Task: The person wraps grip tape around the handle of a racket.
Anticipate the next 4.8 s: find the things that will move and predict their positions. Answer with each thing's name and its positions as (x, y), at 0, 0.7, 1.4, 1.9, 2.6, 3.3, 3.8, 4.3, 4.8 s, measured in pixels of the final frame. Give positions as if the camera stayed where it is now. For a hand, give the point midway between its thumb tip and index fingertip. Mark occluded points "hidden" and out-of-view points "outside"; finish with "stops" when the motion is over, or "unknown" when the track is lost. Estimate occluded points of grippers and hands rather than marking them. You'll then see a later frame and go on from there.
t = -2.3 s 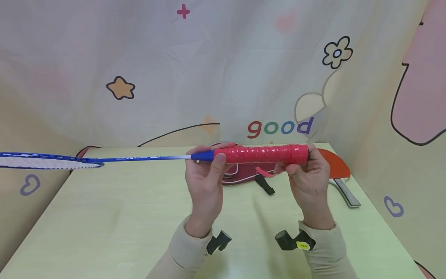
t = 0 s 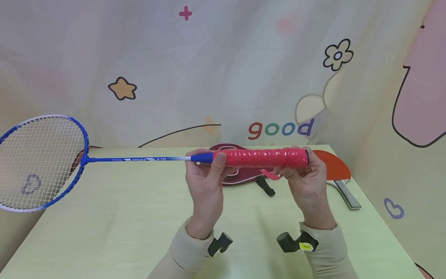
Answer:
blue badminton racket: (130, 160) (138, 161) (143, 159) (139, 156) (125, 159) (129, 159) (137, 158) (138, 158) (131, 158)
right hand: (281, 155) (282, 154) (278, 155) (275, 158) (271, 155) (274, 153) (279, 153) stops

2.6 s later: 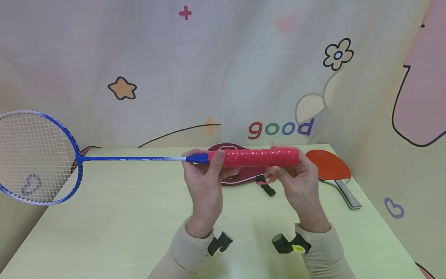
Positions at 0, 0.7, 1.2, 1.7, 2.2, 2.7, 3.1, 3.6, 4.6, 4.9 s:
blue badminton racket: (125, 159) (129, 159) (137, 158) (139, 158) (132, 158) (133, 157) (137, 160) (140, 158) (123, 176) (125, 175)
red grip tape: (254, 157) (257, 157) (261, 157) (260, 159) (262, 159) (261, 160) (262, 157) (264, 157) (253, 149) (252, 149)
left hand: (217, 151) (220, 152) (223, 151) (223, 153) (227, 153) (224, 152) (225, 153) (228, 152) (220, 153) (219, 153)
right hand: (271, 154) (274, 153) (279, 153) (277, 156) (279, 154) (278, 156) (281, 151) (283, 149) (275, 151) (273, 154)

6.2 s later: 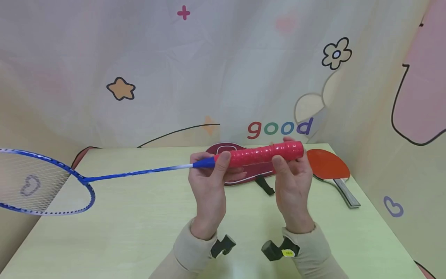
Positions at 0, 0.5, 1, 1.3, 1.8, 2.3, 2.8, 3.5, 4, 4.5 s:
blue badminton racket: (134, 173) (130, 166) (133, 162) (133, 159) (132, 158) (134, 158) (134, 155) (134, 157) (133, 158) (163, 175)
red grip tape: (259, 155) (261, 156) (257, 157) (257, 160) (256, 159) (255, 159) (254, 161) (253, 160) (252, 161) (266, 194)
left hand: (223, 155) (225, 152) (220, 152) (220, 151) (221, 151) (220, 151) (219, 151) (218, 150) (219, 153) (249, 186)
right hand: (279, 146) (281, 147) (274, 150) (273, 152) (271, 152) (269, 154) (268, 156) (270, 157) (264, 156) (263, 194)

